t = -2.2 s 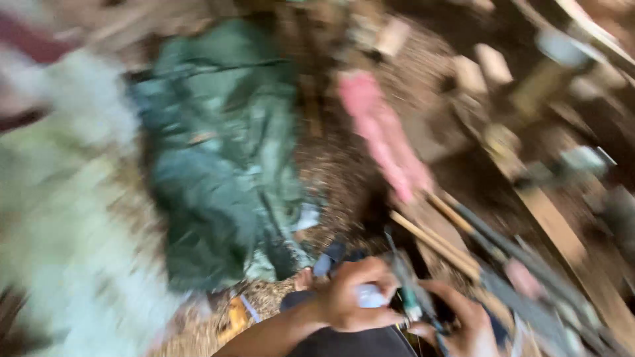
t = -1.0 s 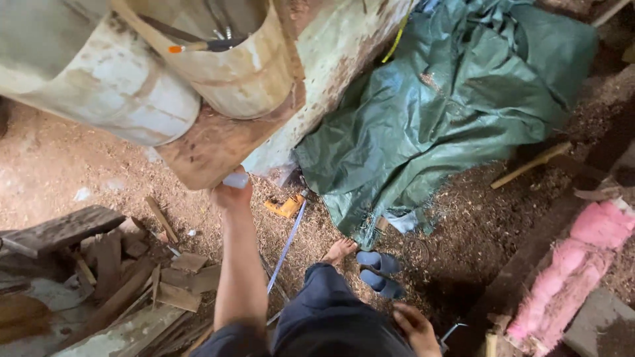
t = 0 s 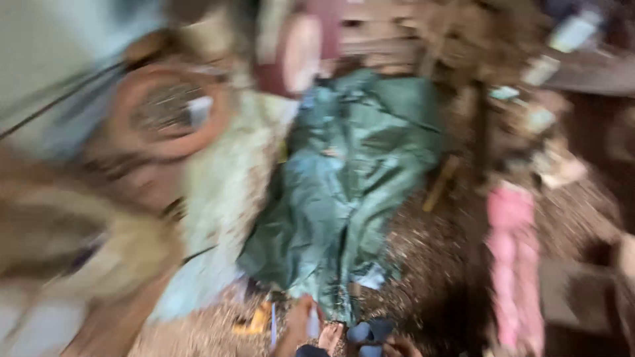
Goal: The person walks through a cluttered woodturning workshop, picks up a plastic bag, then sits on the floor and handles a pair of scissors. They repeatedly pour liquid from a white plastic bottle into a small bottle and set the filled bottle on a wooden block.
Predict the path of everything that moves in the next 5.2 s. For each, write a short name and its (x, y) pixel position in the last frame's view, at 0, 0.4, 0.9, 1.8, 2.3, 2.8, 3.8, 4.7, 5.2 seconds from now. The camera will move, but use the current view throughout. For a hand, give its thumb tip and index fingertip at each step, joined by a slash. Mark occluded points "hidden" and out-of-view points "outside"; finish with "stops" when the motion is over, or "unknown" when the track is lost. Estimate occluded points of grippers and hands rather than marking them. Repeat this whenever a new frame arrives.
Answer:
small translucent plastic bottle: (314, 322) (410, 340) (504, 309) (607, 260) outside outside outside outside outside
left hand: (307, 292)/(312, 300) (424, 339)/(419, 348) (495, 314)/(493, 319) unknown
right hand: (388, 347)/(388, 342) (433, 350)/(431, 344) (490, 330)/(485, 324) (597, 292)/(585, 280) outside outside outside outside outside

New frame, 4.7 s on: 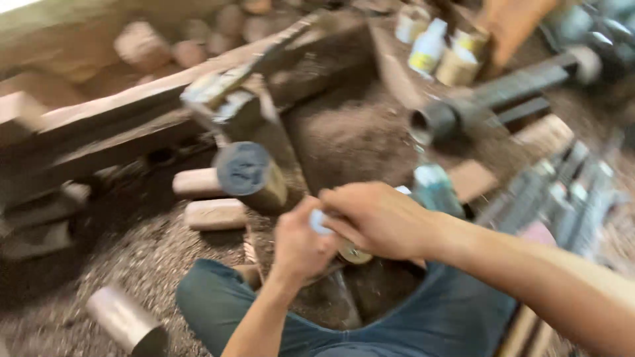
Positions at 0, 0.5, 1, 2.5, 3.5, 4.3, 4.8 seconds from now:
small translucent plastic bottle: (319, 221) (218, 182) (205, 162) (219, 160) stops
large white squeeze bottle with yellow label: (427, 50) (427, 50) (427, 50) (356, 72) (301, 259) (300, 266) (283, 271)
small pointed nozzle cap: hidden (478, 140) (455, 188) (462, 183) stops
white bottle cap: hidden hidden hidden hidden hidden (311, 234) (452, 193)
left hand: (328, 222)/(318, 212) (229, 221)/(233, 209) (188, 193)/(179, 187) (272, 239)/(255, 221) (321, 271)/(294, 245) (318, 280)/(294, 253) (295, 277)/(300, 261)
right hand: (322, 229)/(322, 213) (464, 145)/(473, 142) (451, 192)/(454, 187) (373, 64)/(376, 58) (312, 266)/(308, 251) (311, 244)/(311, 227) (450, 196)/(450, 189)

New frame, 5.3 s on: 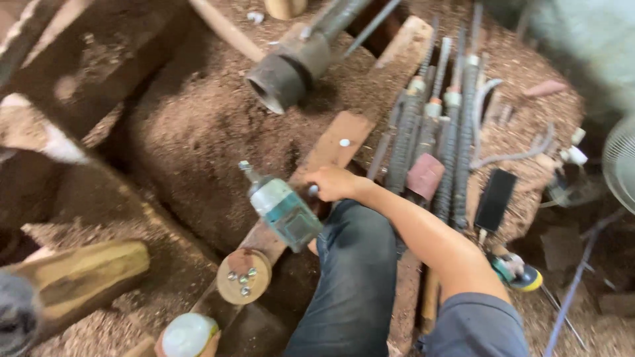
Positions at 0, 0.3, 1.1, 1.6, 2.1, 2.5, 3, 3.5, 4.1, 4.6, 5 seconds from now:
small translucent plastic bottle: outside outside outside (110, 270) (100, 309) (107, 307) (118, 307) (132, 290) (137, 283) stops
large white squeeze bottle with yellow label: (187, 336) (181, 351) outside outside (12, 345) outside outside (41, 339) (33, 335) (25, 343) (24, 345)
left hand: (197, 347)/(163, 332) (204, 349)/(161, 348) outside (11, 336)/outside (43, 343)/outside outside outside/(13, 329) outside/(24, 305) outside/(25, 310) (42, 343)/(21, 320) (42, 348)/(21, 322)
right hand: (317, 194)/(306, 187) (317, 185)/(298, 161) outside (127, 280)/(114, 239) (123, 323)/(101, 286) (131, 317)/(103, 284) (140, 317)/(115, 290) (150, 301)/(127, 273) (155, 291)/(134, 265) stops

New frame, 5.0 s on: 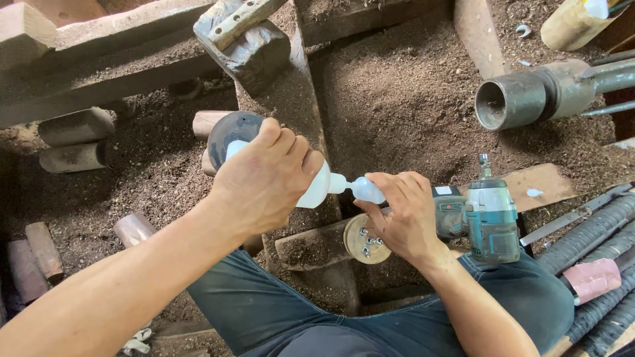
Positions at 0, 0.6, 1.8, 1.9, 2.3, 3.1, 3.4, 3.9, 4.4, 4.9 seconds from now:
left hand: (292, 186)/(298, 159) (296, 183)/(300, 158) (298, 182)/(298, 165) (298, 182)/(298, 165) (298, 180)/(301, 160) (301, 185)/(296, 168) (300, 185)/(297, 167) (295, 178)/(309, 141) (294, 182)/(304, 151) (296, 179)/(302, 155)

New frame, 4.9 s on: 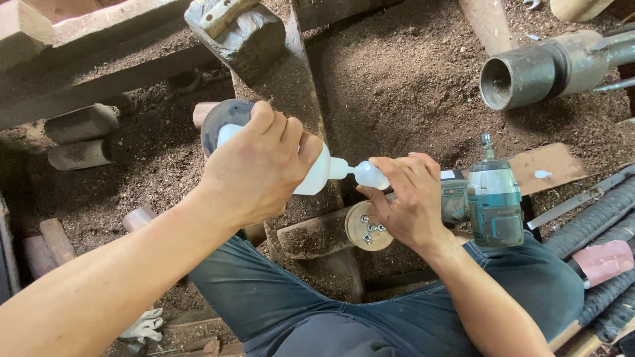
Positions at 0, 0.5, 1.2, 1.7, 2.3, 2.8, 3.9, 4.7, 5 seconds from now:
small translucent plastic bottle: (371, 175) (372, 175) (373, 174) (374, 172) (376, 172) (377, 172) (380, 171) (402, 163) (413, 164)
large white squeeze bottle with yellow label: (283, 161) (283, 159) (283, 159) (284, 157) (286, 157) (286, 157) (294, 161) (325, 179) (337, 193)
left hand: (289, 167)/(294, 142) (290, 166)/(297, 137) (288, 167)/(296, 138) (289, 169)/(296, 136) (292, 165)/(297, 139) (296, 162)/(296, 141) (285, 172)/(297, 135) (315, 209)/(312, 160) (337, 221)/(326, 174)
right hand: (361, 189)/(372, 159) (361, 189)/(372, 159) (361, 188)/(373, 159) (362, 187)/(375, 158) (364, 187)/(377, 158) (363, 185)/(378, 158) (366, 184)/(381, 158) (387, 177)/(403, 150) (405, 184)/(413, 146)

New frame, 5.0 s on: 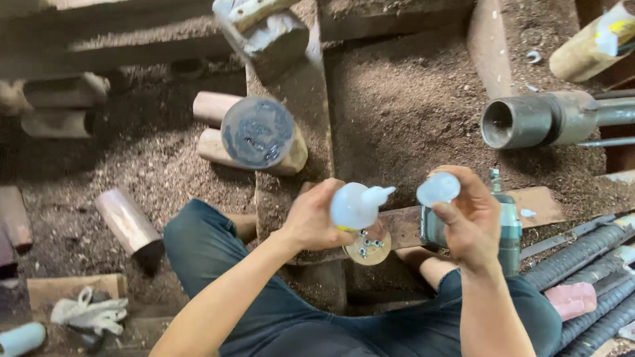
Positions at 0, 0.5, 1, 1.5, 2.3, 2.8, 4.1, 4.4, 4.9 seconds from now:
small translucent plastic bottle: (438, 189) (442, 192) (440, 194) (443, 192) (438, 195) (394, 220) (333, 230) (341, 236) (354, 252)
large white squeeze bottle with yellow label: (355, 206) (376, 217) (378, 218) (360, 211) (237, 117) stops
small pointed nozzle cap: (527, 212) (527, 212) (527, 212) (527, 212) (527, 212) (527, 212) hidden (526, 208) (415, 274)
left hand: (349, 234)/(343, 186) (367, 245)/(367, 198) (367, 247)/(367, 200) (354, 243)/(353, 193) (277, 159)/(209, 119) (387, 238)/(380, 195) (338, 247)/(336, 219) (345, 247)/(339, 223) (352, 257)/(346, 235)
right hand: (428, 207)/(439, 173) (442, 210)/(446, 178) (439, 211)/(445, 179) (439, 207)/(451, 173) (433, 211)/(447, 179) (390, 238)/(400, 204) (514, 206)/(536, 194) (510, 209)/(516, 207) (427, 267)/(432, 249)

